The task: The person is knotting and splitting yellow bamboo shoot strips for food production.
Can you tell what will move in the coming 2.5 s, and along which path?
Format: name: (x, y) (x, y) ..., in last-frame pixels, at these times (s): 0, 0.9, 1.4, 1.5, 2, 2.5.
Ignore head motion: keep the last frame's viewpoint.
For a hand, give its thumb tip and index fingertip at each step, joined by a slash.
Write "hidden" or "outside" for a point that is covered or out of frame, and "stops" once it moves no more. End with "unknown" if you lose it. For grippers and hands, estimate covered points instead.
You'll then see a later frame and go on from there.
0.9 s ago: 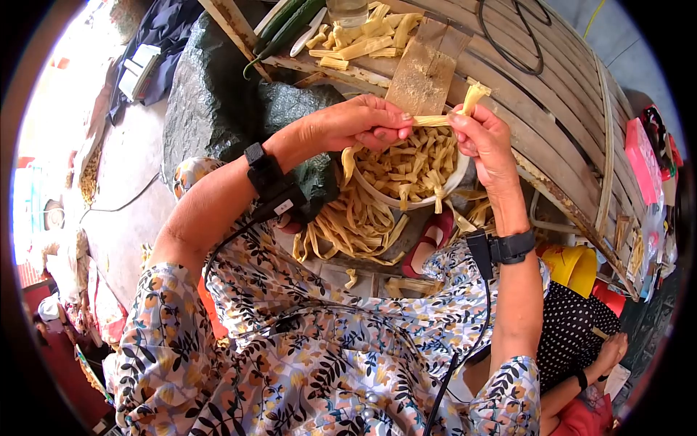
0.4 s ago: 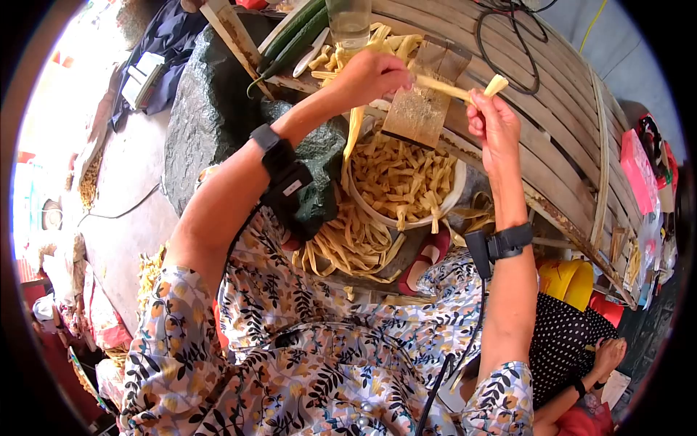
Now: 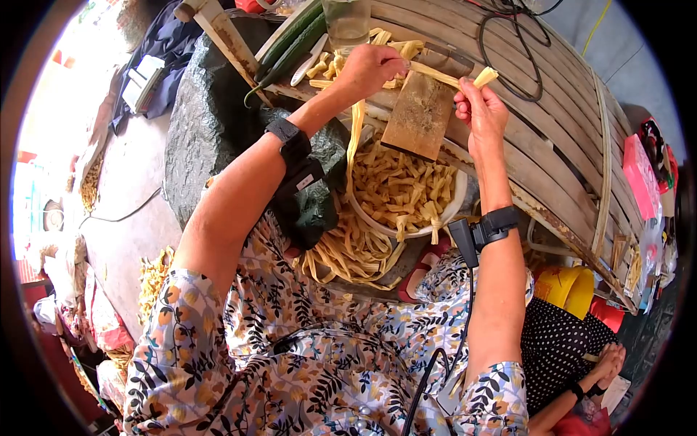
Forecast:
long yellow bamboo shoot strip: (423, 70) (413, 140) (428, 171) (428, 164) (438, 163) (438, 165)
left hand: (404, 66)/(400, 70) (407, 144)/(416, 152) (417, 172)/(425, 164) (409, 168)/(417, 159) (420, 153)/(431, 169) (434, 165)/(439, 178)
right hand: (464, 80)/(461, 83) (460, 169)/(453, 167) (440, 157)/(435, 162) (459, 153)/(453, 157) (440, 204)/(416, 175) (426, 166)/(435, 143)

